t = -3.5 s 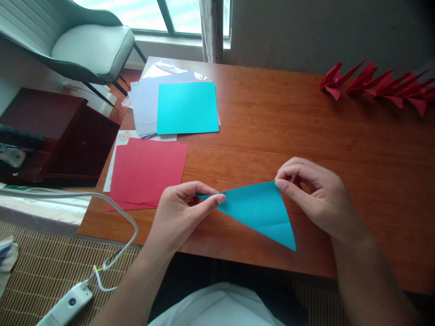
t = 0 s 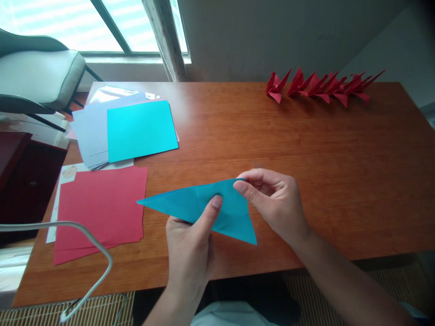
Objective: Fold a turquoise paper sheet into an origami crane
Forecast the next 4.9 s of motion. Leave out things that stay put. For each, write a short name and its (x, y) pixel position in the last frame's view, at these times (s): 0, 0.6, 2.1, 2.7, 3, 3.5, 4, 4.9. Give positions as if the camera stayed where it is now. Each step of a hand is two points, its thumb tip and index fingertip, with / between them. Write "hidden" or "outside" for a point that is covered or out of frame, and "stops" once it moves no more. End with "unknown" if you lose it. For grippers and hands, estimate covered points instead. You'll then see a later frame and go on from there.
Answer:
turquoise paper folded into a triangle: (213, 206) (218, 202) (224, 206) (224, 205) stops
left hand: (221, 196)/(203, 176) (203, 190)/(198, 186) (184, 190)/(186, 194) (184, 191)/(187, 193) (174, 191)/(174, 191) (171, 189)/(170, 194) (168, 189)/(170, 193) (162, 189)/(166, 192)
right hand: (233, 185)/(235, 186) (236, 182)/(238, 186) (241, 182)/(243, 177) (241, 181)/(244, 179) (242, 180)/(246, 175) (241, 181)/(244, 177) (242, 182)/(246, 175) (243, 183)/(247, 174)

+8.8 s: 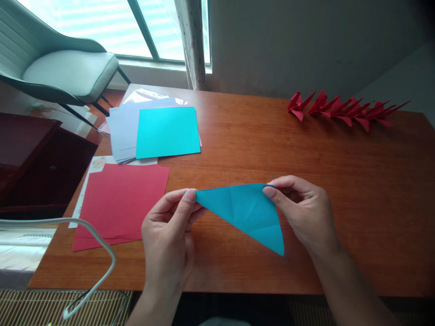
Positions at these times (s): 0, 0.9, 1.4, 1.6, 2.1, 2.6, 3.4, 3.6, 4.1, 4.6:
left hand: (194, 192)/(192, 192) (247, 201)/(233, 189) (215, 194)/(213, 195) (204, 193)/(203, 200) (199, 191)/(198, 198) (209, 194)/(210, 197) (207, 193)/(208, 196) (201, 195)/(202, 196) (199, 194)/(196, 200) (197, 193)/(194, 202)

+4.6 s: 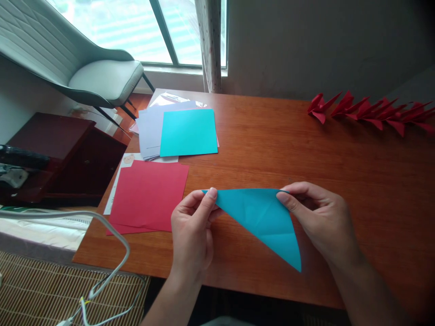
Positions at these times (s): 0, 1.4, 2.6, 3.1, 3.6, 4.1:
turquoise paper folded into a triangle: (261, 216) (258, 215) (261, 213) (261, 214) (263, 229) (262, 228)
left hand: (217, 190)/(214, 199) (247, 197)/(236, 186) (227, 191)/(224, 194) (233, 194)/(228, 193) (238, 212)/(234, 210) (235, 212)/(234, 212)
right hand: (276, 195)/(278, 197) (273, 195)/(275, 198) (276, 194)/(277, 197) (274, 194)/(276, 198) (270, 203)/(271, 209) (270, 203)/(271, 208)

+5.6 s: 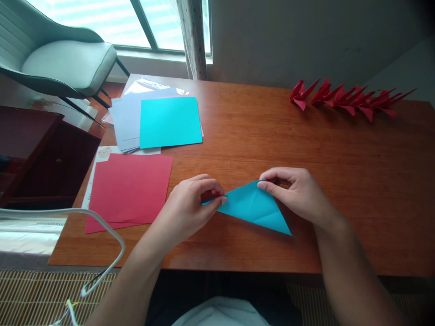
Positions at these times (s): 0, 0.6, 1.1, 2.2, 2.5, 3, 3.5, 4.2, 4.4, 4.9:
left hand: (224, 198)/(223, 202) (220, 194)/(221, 197) (222, 192)/(221, 196) (226, 193)/(238, 195) (233, 191)/(239, 195) (240, 202)/(238, 196) (234, 192)/(239, 195) (237, 191)/(237, 195) (243, 192)/(237, 193) (245, 197)/(237, 192)
right hand: (258, 183)/(257, 187) (252, 180)/(253, 185) (252, 180)/(252, 184) (251, 179)/(249, 183) (246, 193)/(249, 183) (243, 201)/(251, 184) (243, 202)/(250, 184) (250, 180)/(248, 183) stops

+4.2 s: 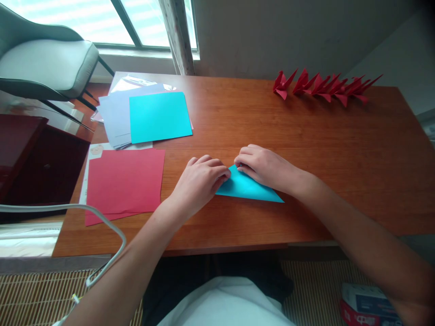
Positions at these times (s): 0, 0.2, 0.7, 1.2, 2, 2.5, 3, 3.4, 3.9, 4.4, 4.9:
left hand: (227, 177)/(227, 181) (232, 178)/(227, 180) (235, 183)/(227, 179) (236, 189)/(227, 180) (235, 195)/(229, 178) (233, 187)/(229, 180) (253, 221)/(242, 188) (258, 238)/(242, 195) (268, 264)/(260, 202) (275, 268)/(263, 204) (279, 264)/(273, 207)

